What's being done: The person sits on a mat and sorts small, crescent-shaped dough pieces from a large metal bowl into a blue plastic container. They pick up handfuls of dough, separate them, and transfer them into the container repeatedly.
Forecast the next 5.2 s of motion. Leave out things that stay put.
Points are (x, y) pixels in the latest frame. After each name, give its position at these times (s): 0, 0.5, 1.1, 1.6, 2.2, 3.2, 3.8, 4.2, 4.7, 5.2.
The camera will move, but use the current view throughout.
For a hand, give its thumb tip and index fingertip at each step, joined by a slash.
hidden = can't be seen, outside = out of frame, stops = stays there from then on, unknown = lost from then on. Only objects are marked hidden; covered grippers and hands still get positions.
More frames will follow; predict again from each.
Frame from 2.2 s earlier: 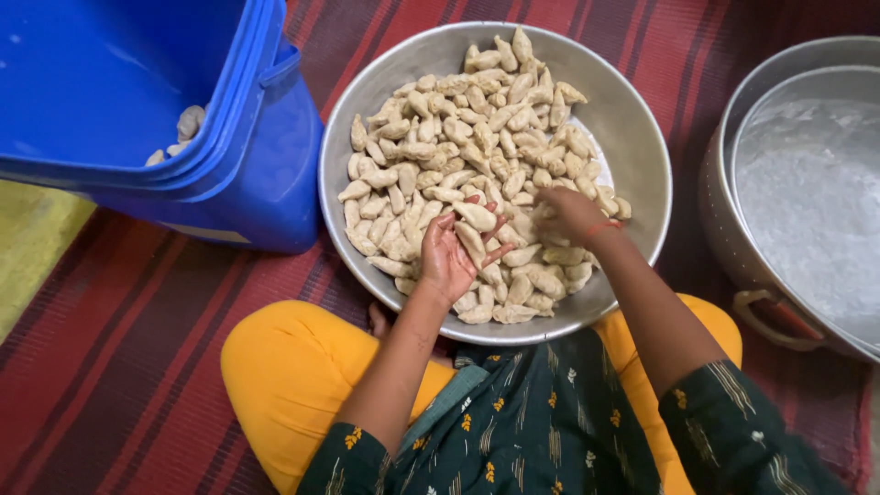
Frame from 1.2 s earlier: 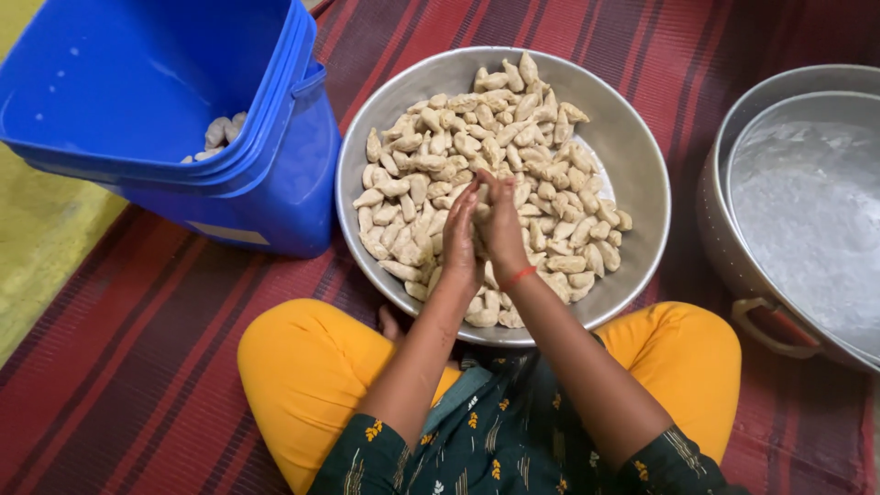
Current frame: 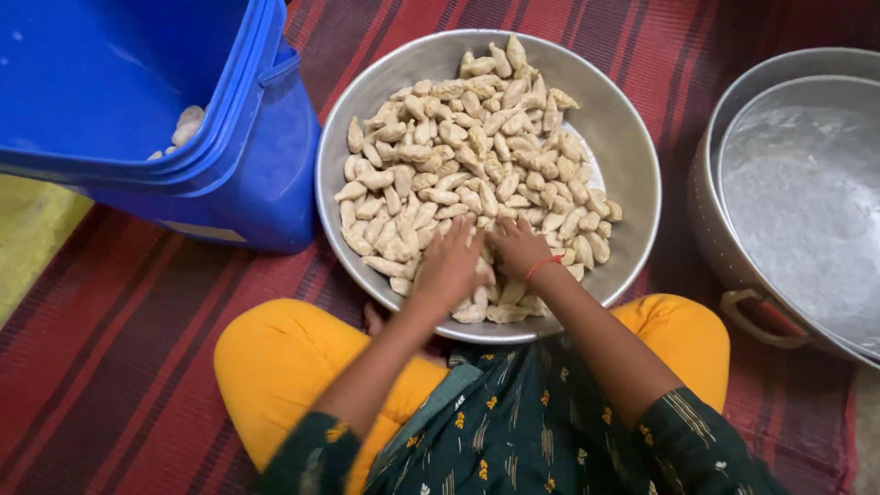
handful of pale dough pieces: hidden hidden (440, 239) (427, 234) (429, 243) (427, 238) (431, 231) (430, 232) (430, 220) (441, 231)
left hand: (489, 277)/(483, 225) (471, 247)/(473, 231) (427, 219)/(431, 212) (414, 213)/(440, 220) (416, 214)/(422, 203) (413, 217)/(421, 205) (402, 210)/(426, 195) (406, 213)/(432, 198) (400, 209)/(430, 193) (411, 211)/(431, 198)
right hand: (503, 262)/(482, 235) (490, 267)/(479, 242) (473, 218)/(477, 199) (430, 250)/(427, 216) (485, 206)/(507, 205) (498, 264)/(494, 229) (505, 250)/(498, 230) (448, 266)/(453, 233) (522, 198)/(498, 202) (465, 231)/(471, 207)

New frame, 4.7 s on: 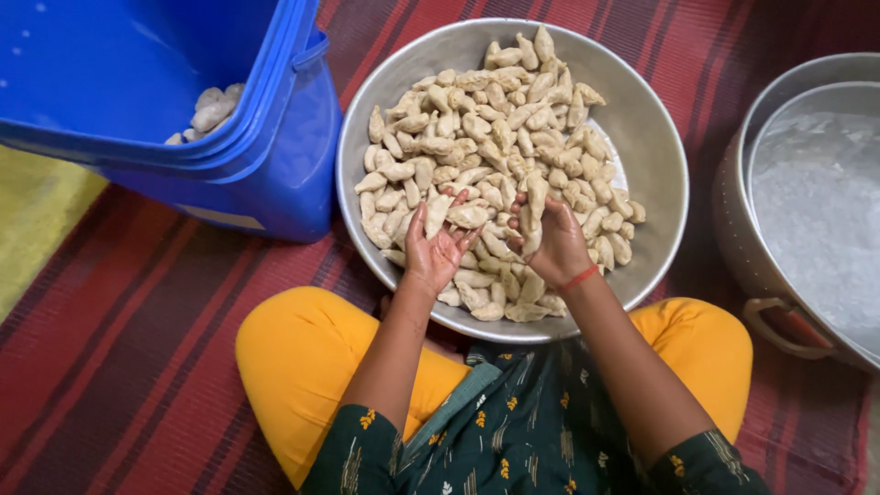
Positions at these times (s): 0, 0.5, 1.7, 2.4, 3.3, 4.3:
left hand: (421, 202)/(452, 187) (432, 204)/(452, 192) (431, 204)/(447, 190) (430, 202)/(448, 186) (417, 184)/(431, 172) (436, 181)/(416, 162)
right hand: (547, 196)/(523, 199) (487, 227)/(494, 203) (596, 167)/(601, 160) (558, 163)/(544, 178) (552, 150)/(505, 152) (629, 144)/(621, 153)

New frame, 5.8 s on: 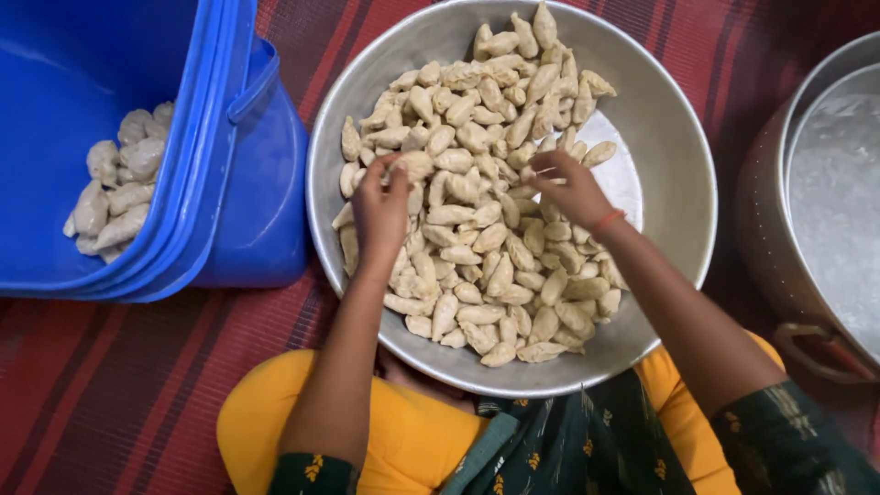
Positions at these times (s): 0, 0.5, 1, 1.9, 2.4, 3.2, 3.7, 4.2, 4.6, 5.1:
left hand: (401, 169)/(405, 162) (404, 162)/(410, 164) (419, 173)/(419, 164) (425, 174)/(423, 165) (427, 176)/(425, 168) (429, 181)/(426, 165) (431, 179)/(428, 169) stops
right hand: (530, 179)/(532, 160) (474, 257)/(457, 239) (549, 192)/(558, 208) (610, 203)/(634, 219) (555, 196)/(547, 225) (637, 124)/(610, 110) (606, 201)/(613, 191) (503, 116)/(502, 93) (574, 109)/(561, 106) (445, 180)/(435, 139)

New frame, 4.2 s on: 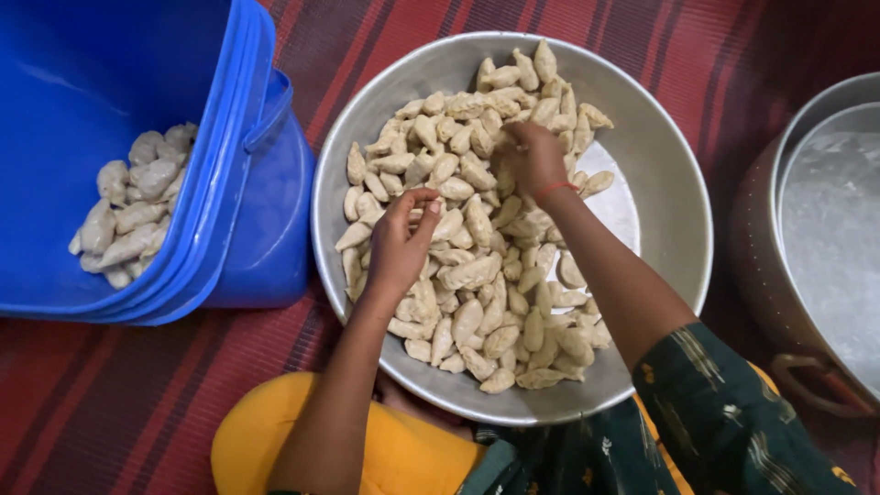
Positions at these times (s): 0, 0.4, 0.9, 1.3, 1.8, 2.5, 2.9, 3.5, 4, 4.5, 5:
right hand: (505, 147)/(505, 125) (574, 142)/(562, 139) (449, 208)/(440, 168) (548, 183)/(536, 180) (533, 203)/(548, 196) (623, 128)/(583, 124) (602, 256)/(617, 275) (571, 219)/(526, 225) (683, 164)/(630, 142) (566, 292)/(555, 309) (569, 251)/(527, 253)

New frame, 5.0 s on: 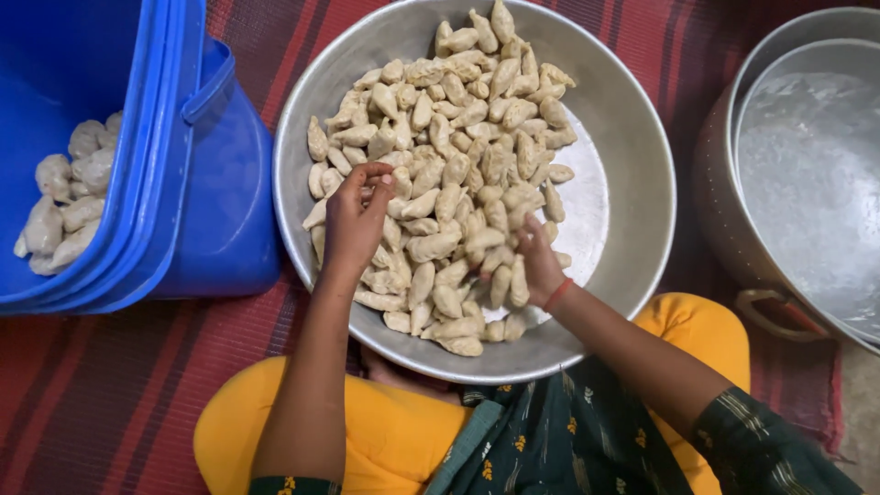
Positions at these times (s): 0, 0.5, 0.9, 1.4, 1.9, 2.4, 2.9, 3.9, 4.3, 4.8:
crescent-shaped dough piece: hidden hidden hidden (478, 155) (546, 147) (531, 155) (489, 180) (426, 200) (420, 200) (443, 211)
crescent-shaped dough piece: hidden hidden hidden hidden hidden hidden hidden hidden (545, 238) (528, 189)
left hand: (389, 177)/(391, 171) (390, 181)/(392, 175) (389, 180)/(391, 174) (387, 183)/(389, 177) (396, 183)/(398, 177) (417, 188)/(418, 180) (430, 194)/(431, 186) (419, 185)/(426, 176) (413, 185)/(420, 172) (426, 192)/(456, 179)
right hand: (529, 214)/(491, 221) (605, 113)/(591, 96) (522, 269)/(518, 252) (480, 164)/(483, 140) (559, 147)/(523, 138) (545, 154)/(512, 143) (501, 187)/(500, 174) (536, 313)/(522, 289) (547, 248)/(540, 235) (558, 187)/(548, 172)

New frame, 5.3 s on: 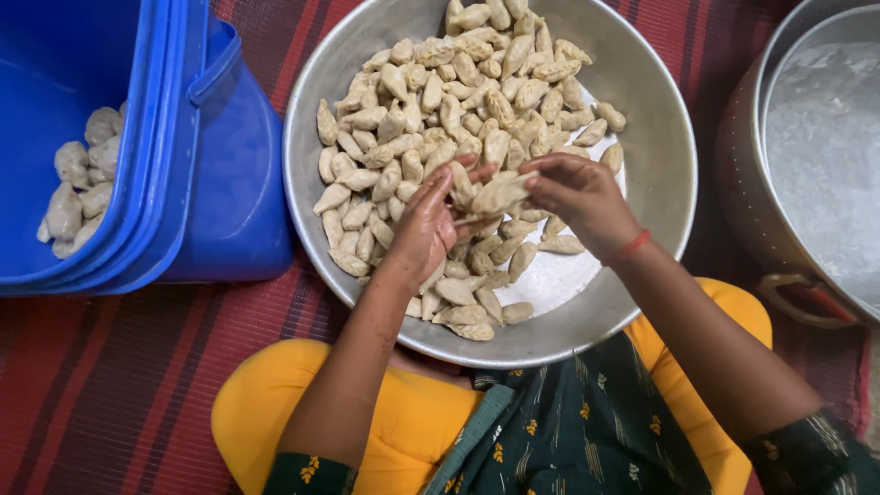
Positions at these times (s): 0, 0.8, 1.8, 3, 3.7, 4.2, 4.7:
crescent-shaped dough piece: hidden hidden hidden hidden hidden (481, 193) (640, 145)
left hand: (444, 170)/(472, 160) outside (315, 171)/(285, 147) (341, 176)/(318, 156) (350, 175)/(324, 157) (342, 183)/(315, 164) (553, 156)/(550, 118)
right hand: (532, 183)/(524, 171) (439, 317)/(418, 309) (369, 264)/(350, 235) (409, 305)/(367, 286) (441, 263)/(448, 250) (490, 200)/(483, 179) (659, 155)/(644, 125)

